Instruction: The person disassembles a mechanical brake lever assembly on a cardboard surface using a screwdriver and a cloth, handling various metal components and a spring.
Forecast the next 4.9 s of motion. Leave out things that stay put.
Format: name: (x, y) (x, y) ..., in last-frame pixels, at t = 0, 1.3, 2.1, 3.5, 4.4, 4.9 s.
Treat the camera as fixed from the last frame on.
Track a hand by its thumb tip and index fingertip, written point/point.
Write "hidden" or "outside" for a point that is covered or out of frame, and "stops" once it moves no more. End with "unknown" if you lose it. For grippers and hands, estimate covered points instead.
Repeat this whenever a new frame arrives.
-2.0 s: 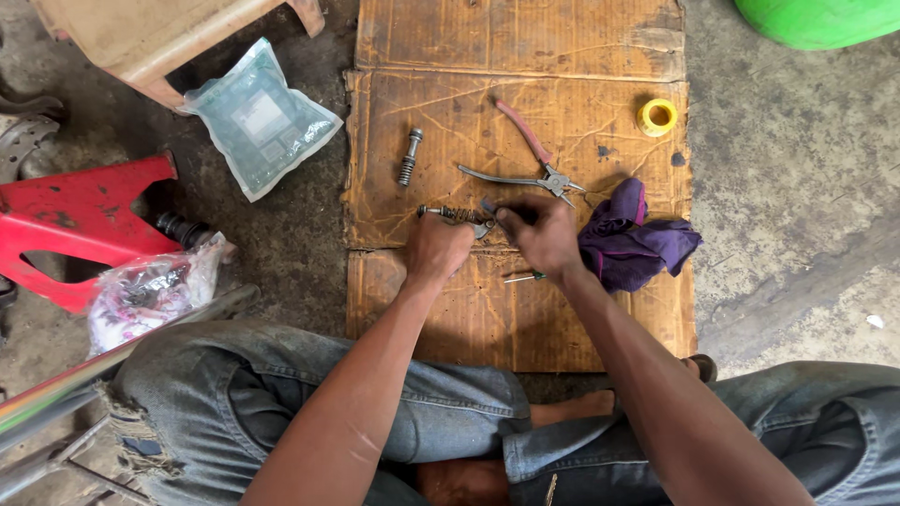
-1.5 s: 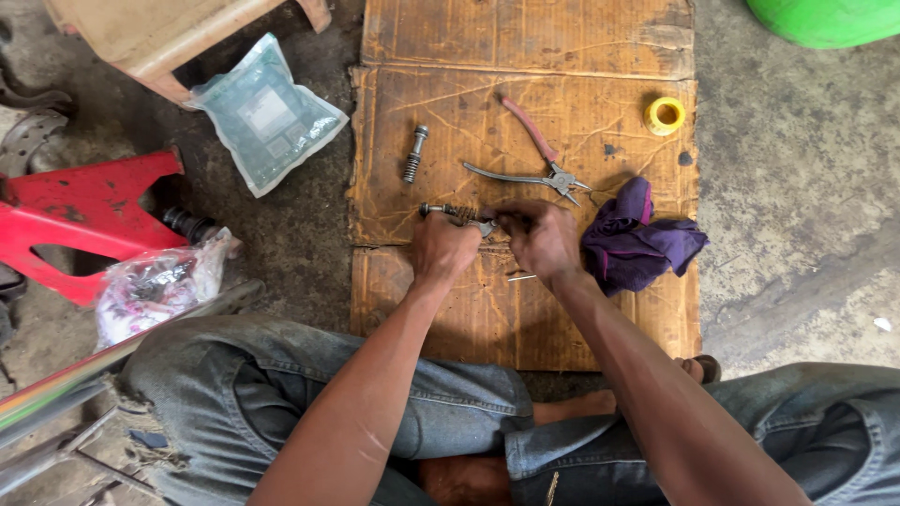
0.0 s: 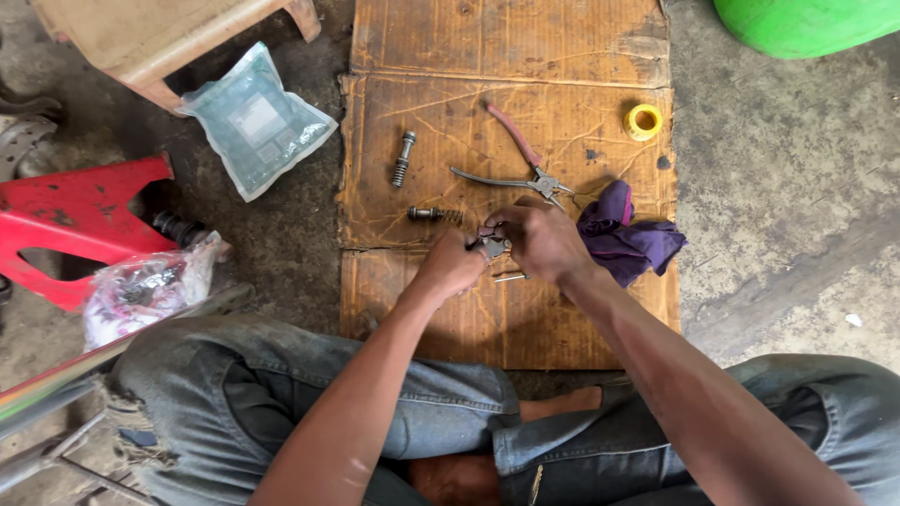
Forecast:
dark brown sandpaper strip: hidden hidden hidden hidden (486, 192) (503, 201)
left hand: (481, 255)/(477, 269) (486, 208)/(488, 243) (484, 203)/(497, 233) (488, 201)/(491, 234) (492, 204)/(476, 238) (498, 241)/(493, 247)
right hand: (508, 230)/(492, 224) (495, 222)/(496, 215) (494, 214)/(498, 230) (493, 232)/(490, 213) (486, 246)/(490, 214) (488, 209)/(492, 213)

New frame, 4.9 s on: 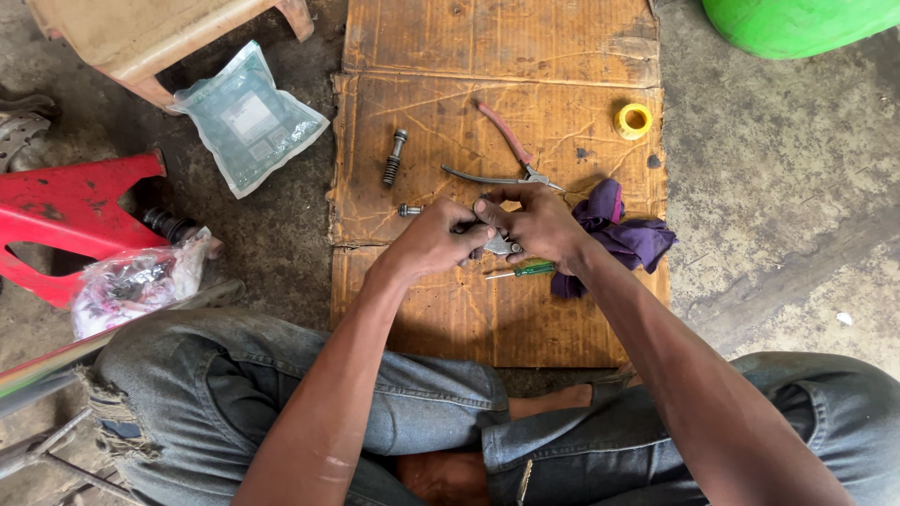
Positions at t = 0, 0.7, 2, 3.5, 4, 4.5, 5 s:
right hand: (480, 205)/(484, 210) (479, 212)/(481, 210) (491, 232)/(486, 225) (495, 227)/(488, 213) (492, 220)/(483, 210) stops

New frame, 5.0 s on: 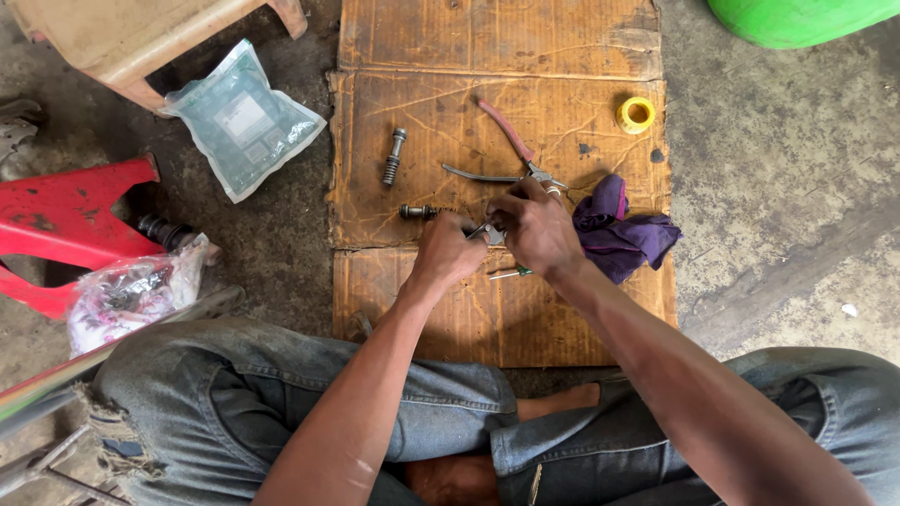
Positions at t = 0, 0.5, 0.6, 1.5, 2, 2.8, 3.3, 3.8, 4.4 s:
right hand: (497, 213)/(490, 208) (507, 211)/(497, 207) (508, 211)/(492, 207) (502, 222)/(483, 208) (506, 214)/(502, 204) (498, 222)/(502, 217) stops

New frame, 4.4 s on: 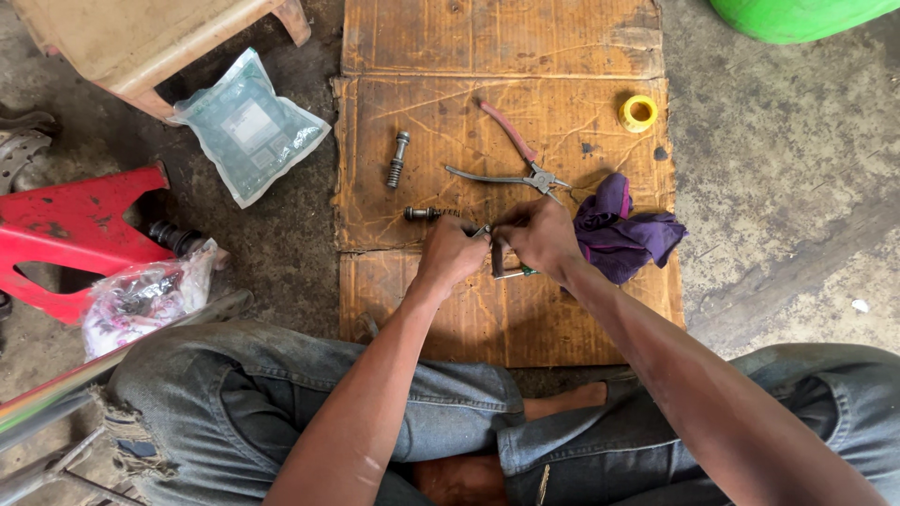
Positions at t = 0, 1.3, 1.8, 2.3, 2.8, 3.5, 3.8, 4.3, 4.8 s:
grey metal brake cylinder body: (484, 233) (484, 234) (482, 238) (481, 236) (484, 230) (445, 214) (447, 218) stops
left hand: (486, 239)/(480, 249) (488, 241)/(482, 253) (476, 249)/(477, 259) (481, 247)/(475, 256) (481, 241)/(480, 238) (417, 176)/(448, 190) (397, 164)/(448, 189) (402, 173)/(454, 209) (401, 175)/(450, 207)
right hand: (502, 232)/(500, 229) (506, 229)/(503, 225) (498, 237)/(492, 226) (497, 240)/(493, 226) (507, 226)/(498, 218) (469, 228)/(456, 222) (484, 229)/(460, 225) (495, 235)/(458, 231) (502, 235)/(465, 231)

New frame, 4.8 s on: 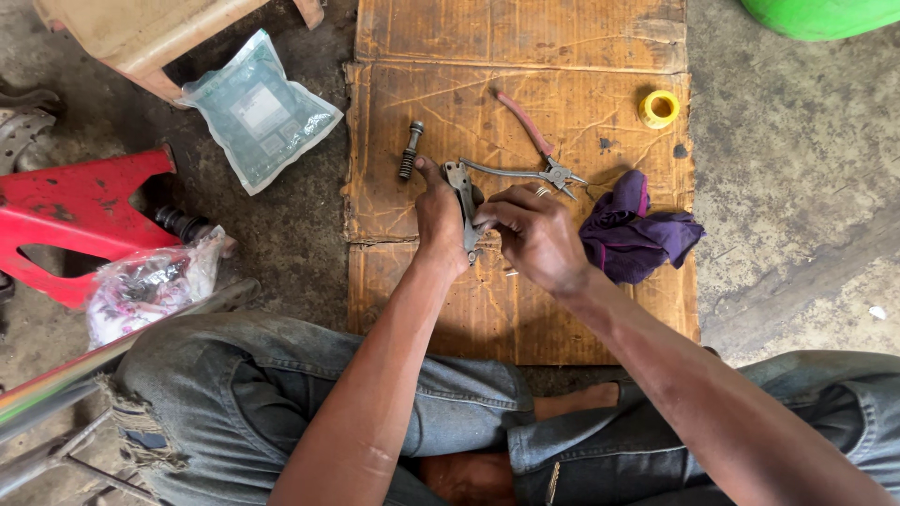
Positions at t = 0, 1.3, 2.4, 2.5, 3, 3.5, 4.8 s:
left hand: (415, 160)/(464, 195) (426, 160)/(468, 188) (424, 161)/(468, 186) (425, 161)/(472, 190) (443, 170)/(470, 190) (437, 163)/(467, 183) (449, 173)/(473, 193)
right hand: (515, 225)/(479, 219) (502, 233)/(467, 233) (501, 229)/(465, 231) (505, 222)/(464, 226) (492, 222)/(463, 224) (506, 226)/(465, 227) (505, 223)/(474, 219)

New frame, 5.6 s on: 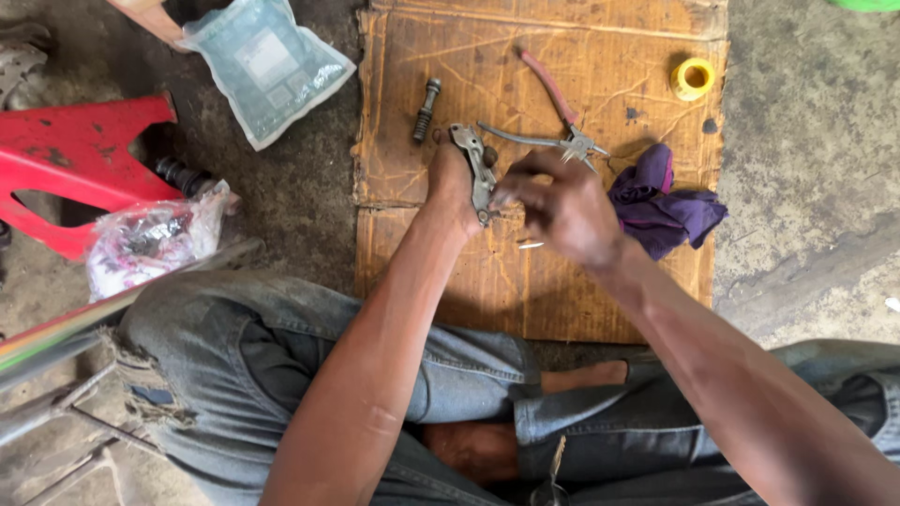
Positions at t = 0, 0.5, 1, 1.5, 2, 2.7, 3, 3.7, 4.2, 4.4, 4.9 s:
grey metal brake cylinder body: (477, 170) (470, 163) (461, 164) (454, 158) (463, 174) (452, 169) (455, 168) (445, 155) (439, 150) (439, 152) (450, 153)
dark brown sandpaper strip: hidden hidden (508, 233) (516, 214) (516, 212) (517, 210) (576, 217) stops
circlip pliers with one red handle: (572, 141) (572, 141) (572, 141) (572, 141) (572, 141) (572, 141) (565, 144) (591, 126) (498, 283) (499, 274) (520, 247)
left hand: (441, 133)/(483, 149) (430, 124)/(468, 146) (409, 134)/(456, 146) (396, 118)/(448, 133) (416, 114)/(464, 142) (417, 112)/(453, 135) (427, 103)/(455, 132) (393, 95)/(439, 117) (385, 91)/(432, 112) (384, 91)/(433, 112) (404, 89)/(441, 120)
right hand: (541, 192)/(494, 192) (526, 162)/(520, 149) (495, 191)/(496, 194) (512, 173)/(506, 163) (469, 235)/(479, 214) (476, 241)/(486, 202) (562, 168)/(575, 148) (589, 82)/(574, 78) (485, 278)/(466, 262) (493, 281)/(481, 282) (520, 283)/(509, 230)

